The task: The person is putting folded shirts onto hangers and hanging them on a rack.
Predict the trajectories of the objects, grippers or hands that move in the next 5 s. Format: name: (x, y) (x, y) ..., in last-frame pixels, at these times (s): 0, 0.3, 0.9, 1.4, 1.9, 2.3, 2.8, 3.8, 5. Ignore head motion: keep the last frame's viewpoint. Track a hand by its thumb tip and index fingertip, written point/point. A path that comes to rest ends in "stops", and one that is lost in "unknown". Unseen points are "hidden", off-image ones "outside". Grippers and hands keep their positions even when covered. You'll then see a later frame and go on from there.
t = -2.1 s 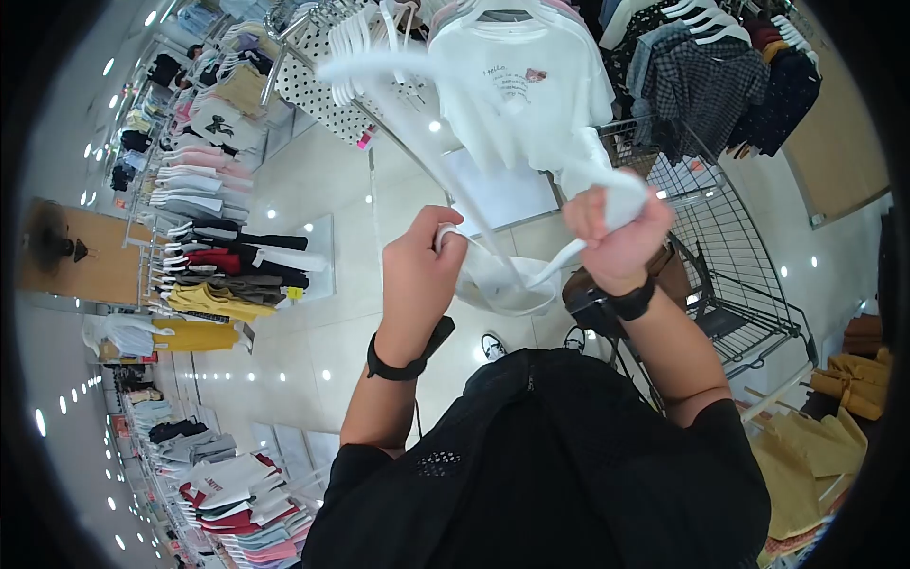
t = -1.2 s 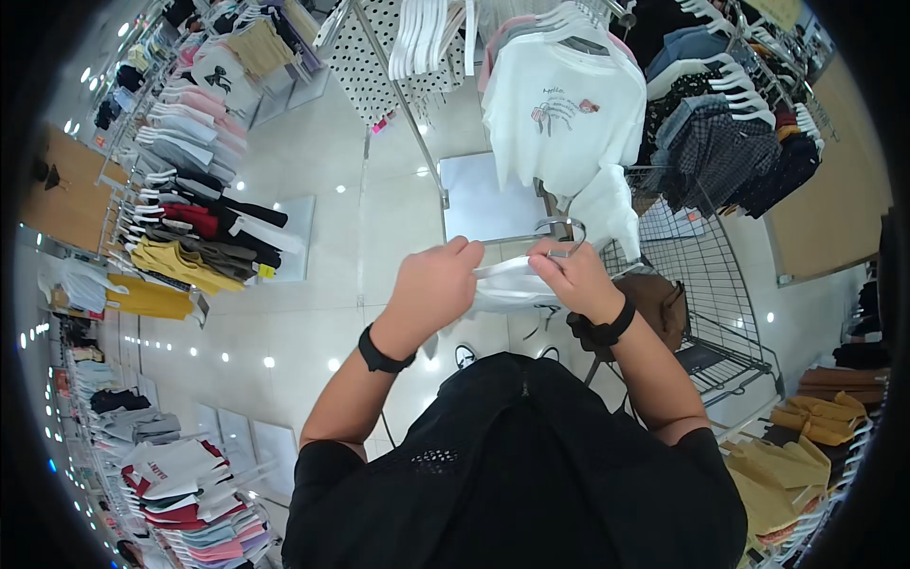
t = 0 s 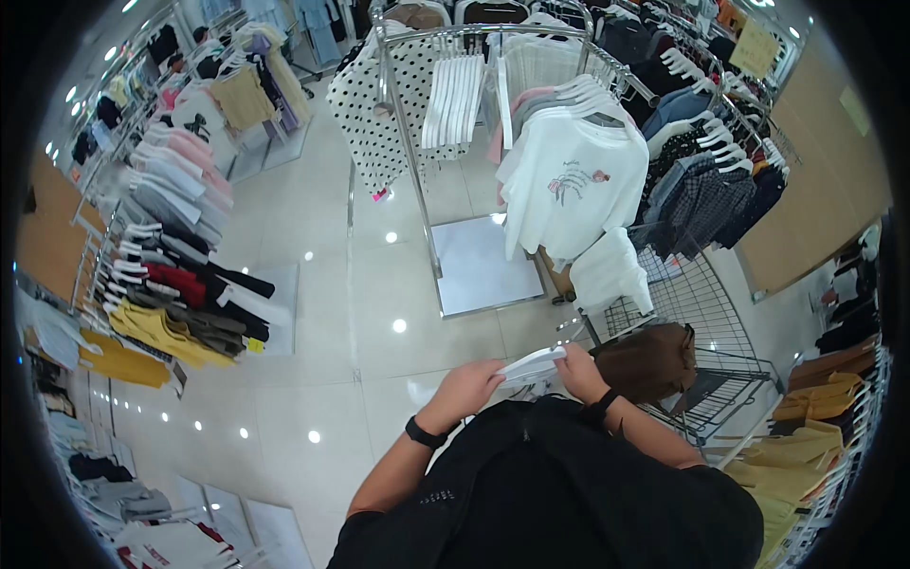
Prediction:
white printed T-shirt: (529, 384) (556, 305) (607, 175) (588, 160) (581, 177) (583, 190) stops
white plastic hanger: (533, 361) (584, 253) (618, 134) (599, 133) (591, 148) (600, 138) stops
white plastic hanger: hidden hidden hidden hidden hidden (423, 112) (433, 102) (462, 274) (688, 305)
left hand: (502, 373)/(502, 365) (476, 316)/(487, 314) (491, 354)/(488, 358) (491, 341)/(489, 348) (486, 329)/(485, 331) (409, 165)/(414, 169) (429, 113)/(433, 117) (455, 295)/(453, 295) (641, 284)/(641, 279)
right hand: (557, 353)/(558, 349) (614, 247)/(613, 243) (646, 122)/(642, 120) (619, 130)/(617, 124) (615, 149)/(622, 135) (576, 237)/(580, 226) (544, 277)/(546, 280) (552, 275)/(551, 277) (696, 304)/(684, 300)

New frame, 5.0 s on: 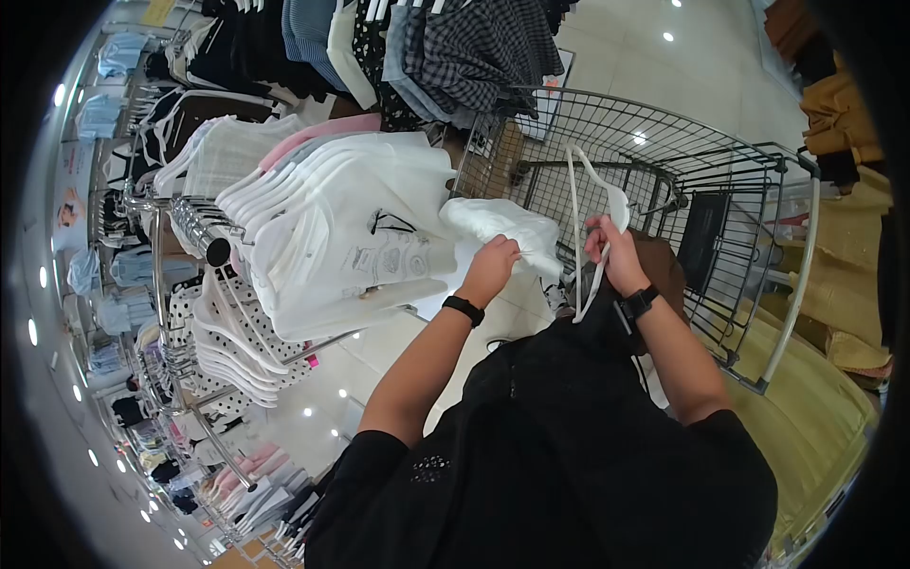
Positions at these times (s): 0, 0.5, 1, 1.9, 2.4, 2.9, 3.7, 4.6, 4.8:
white printed T-shirt: (500, 230) (437, 266) (365, 385) (381, 484) (420, 493) (456, 477) (524, 433) (427, 487) (416, 478)
white plastic hanger: (597, 220) (546, 187) (414, 279) (324, 460) (348, 466) (427, 383) (511, 421) (402, 483) (392, 473)
left hand: (519, 257)/(515, 247) (330, 311)/(342, 314) (268, 469)/(278, 461) (378, 497)/(360, 489) (391, 486)/(391, 486) (412, 477)/(421, 484) (439, 470)/(426, 463) (404, 498)/(395, 490) (394, 493)/(387, 487)
right hand: (606, 213)/(587, 221) (543, 228)/(530, 190) (426, 339)/(410, 323) (359, 499)/(357, 493) (379, 493)/(366, 476) (518, 408)/(515, 447) (565, 362)/(562, 369) (387, 498)/(394, 485) (395, 488)/(395, 472)

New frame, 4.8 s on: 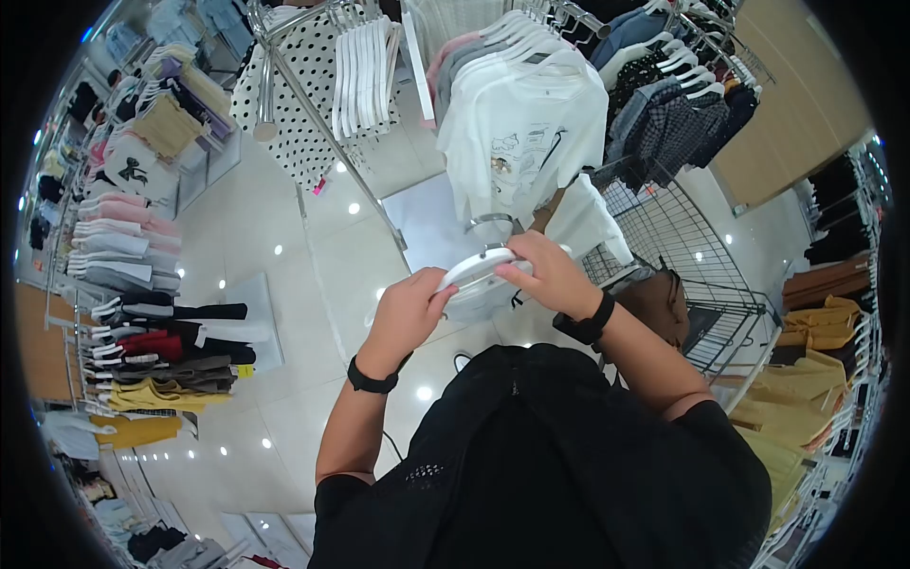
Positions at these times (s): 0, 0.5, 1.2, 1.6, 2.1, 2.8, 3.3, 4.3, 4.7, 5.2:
white printed T-shirt: (483, 296) (491, 227) (533, 135) (530, 135) (533, 144) (522, 142) (530, 164) (543, 127) stops
white plastic hanger: (481, 265) (534, 154) (550, 69) (546, 73) (551, 85) (536, 82) (547, 103) (539, 83) stops
left hand: (456, 290)/(450, 279) (431, 236)/(434, 214) (575, 24)/(576, 7) (591, 15)/(587, 3) (601, 18)/(592, 11) (592, 16)/(600, 20) (450, 273)/(450, 277) (401, 319)/(404, 322) (401, 362)/(403, 355) (382, 348)/(387, 347)
right hand: (500, 269)/(505, 256) (592, 155)/(589, 157) (582, 72)/(585, 74) (585, 69)/(584, 67) (581, 80)/(582, 75) (570, 71)/(568, 61) (587, 92)/(590, 79) (365, 113)/(351, 101) (319, 109)/(325, 100) (323, 110)/(326, 82)

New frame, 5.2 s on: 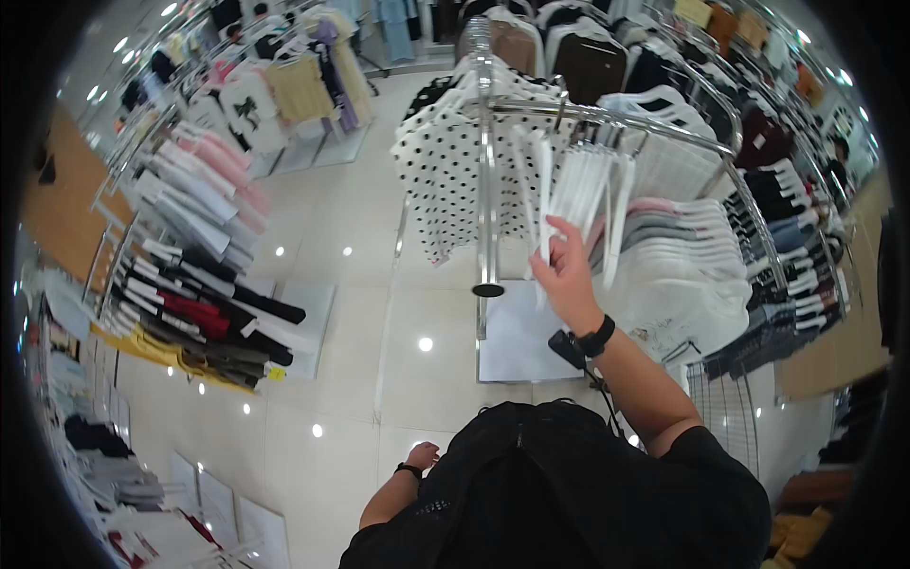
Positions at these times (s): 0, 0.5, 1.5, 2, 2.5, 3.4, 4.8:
white printed T-shirt: (664, 409) (664, 409) (665, 394) (718, 409) (711, 435) (593, 512) (665, 539)
white plastic hanger: (537, 199) (576, 397) (730, 456) (735, 451) (763, 427) (623, 454) (776, 465)
left hand: (438, 444)/(441, 444) (460, 425)/(464, 427) (688, 446)/(680, 438) (768, 366)/(763, 380) (796, 416)/(788, 422) (607, 511)/(610, 493) (685, 531)/(676, 539)
right hand: (532, 254)/(545, 218) (610, 428)/(614, 420) (715, 490)/(707, 494) (715, 490)/(711, 490) (743, 443)/(746, 428) (612, 509)/(615, 500) (780, 509)/(761, 522)

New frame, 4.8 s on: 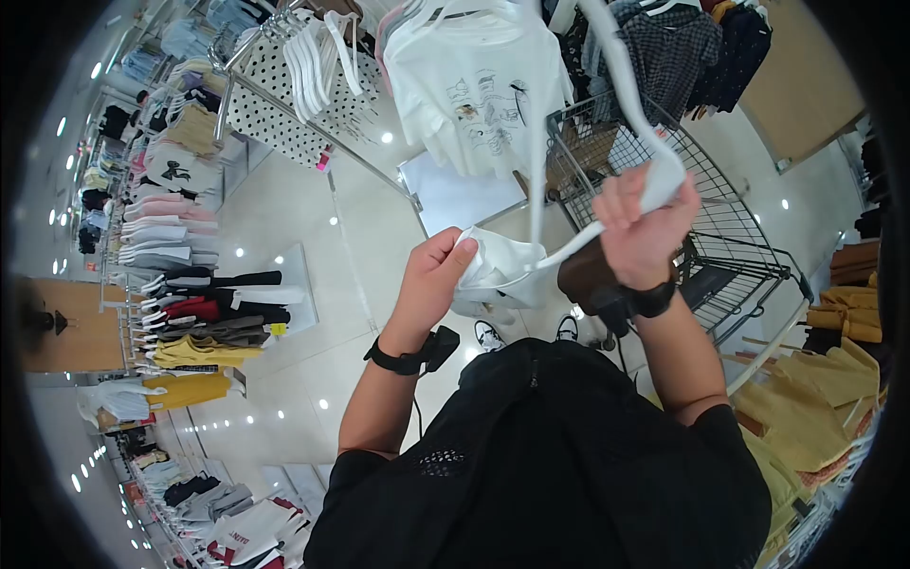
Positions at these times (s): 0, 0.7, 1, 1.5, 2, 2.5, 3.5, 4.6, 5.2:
white printed T-shirt: (500, 273) (521, 289) (466, 284) (383, 269) (409, 212) (466, 70) (473, 85) stops
white plastic hanger: (597, 100) (530, 269) (473, 257) (384, 229) (434, 160) (477, 32) stops
metal wire shopping cart: (682, 228) (682, 228) (682, 228) (682, 228) (682, 228) (682, 228) (682, 228) (631, 260) (601, 277)
left hand: (470, 237)/(477, 256) (478, 259)/(471, 271) (438, 262)/(428, 256) (332, 261)/(332, 257) (358, 201)/(357, 189) (404, 57)/(402, 54) (418, 118)/(400, 109) (414, 259)/(418, 260) (480, 242)/(471, 240)
right hand: (689, 167)/(640, 191) (563, 272)/(564, 276) (481, 250)/(493, 251) (433, 235)/(435, 205) (486, 155)/(487, 147) (527, 33)/(528, 27) (568, 155)/(576, 142) (522, 242)/(535, 242) (483, 280)/(497, 270)

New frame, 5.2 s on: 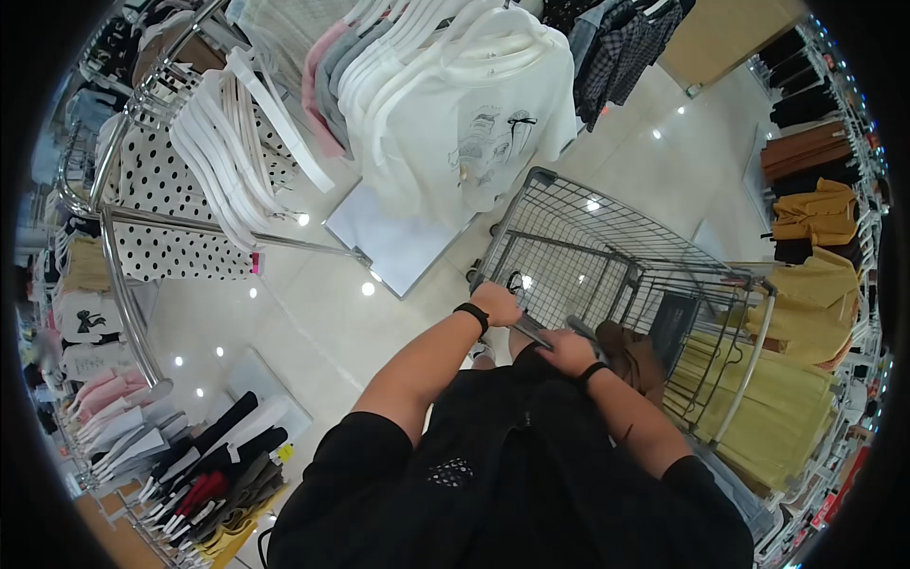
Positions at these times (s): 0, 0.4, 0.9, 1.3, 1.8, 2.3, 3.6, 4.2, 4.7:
metal wire shopping cart: (626, 284) (620, 266) (623, 251) (624, 244) (632, 242) (630, 237) (553, 323) stops
white plastic hanger: hidden hidden hidden hidden hidden hidden (241, 129) (217, 129) (386, 253)
left hand: (521, 308)/(504, 307) (521, 299)/(502, 302) (520, 295)/(506, 299) (522, 293)/(507, 298) (524, 292)/(510, 296) (499, 293)/(504, 285) (369, 424)/(386, 410) (371, 444)/(380, 423) (427, 403)/(423, 407)
right hand: (547, 348)/(551, 329) (551, 339)/(556, 333) (556, 337)/(562, 331) (557, 335)/(563, 331) (559, 333)/(565, 330) (554, 332)/(562, 327) (256, 176)/(266, 144) (248, 170)/(260, 162) (461, 335)/(466, 327)

